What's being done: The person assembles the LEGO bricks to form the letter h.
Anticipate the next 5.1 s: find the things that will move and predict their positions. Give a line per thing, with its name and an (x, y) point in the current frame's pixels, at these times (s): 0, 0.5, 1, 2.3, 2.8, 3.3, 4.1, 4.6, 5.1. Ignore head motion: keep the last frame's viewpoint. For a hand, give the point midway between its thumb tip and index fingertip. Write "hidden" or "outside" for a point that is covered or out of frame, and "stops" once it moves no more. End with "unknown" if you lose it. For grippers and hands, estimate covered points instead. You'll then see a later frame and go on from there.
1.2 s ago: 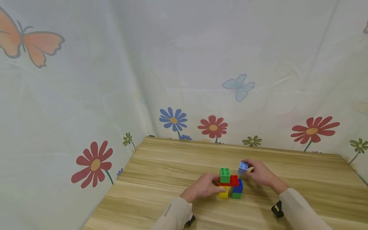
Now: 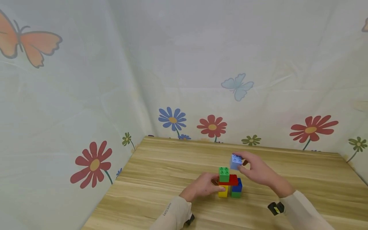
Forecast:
light blue LEGO brick: (236, 162) (230, 164) (227, 166) stops
right hand: (230, 160) (223, 162) (220, 162) (218, 166) (218, 166) (217, 166) (217, 166) (218, 166) (220, 165)

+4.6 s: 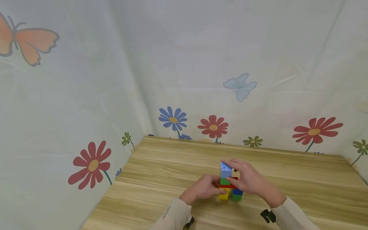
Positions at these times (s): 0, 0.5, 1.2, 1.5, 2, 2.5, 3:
light blue LEGO brick: (226, 170) (226, 170) (226, 170) (227, 165) (227, 157) (226, 154) (225, 154)
multicolored LEGO structure: (229, 187) (229, 187) (231, 186) (231, 184) (230, 180) (230, 177) (230, 177)
right hand: (219, 169) (221, 167) (231, 182) stops

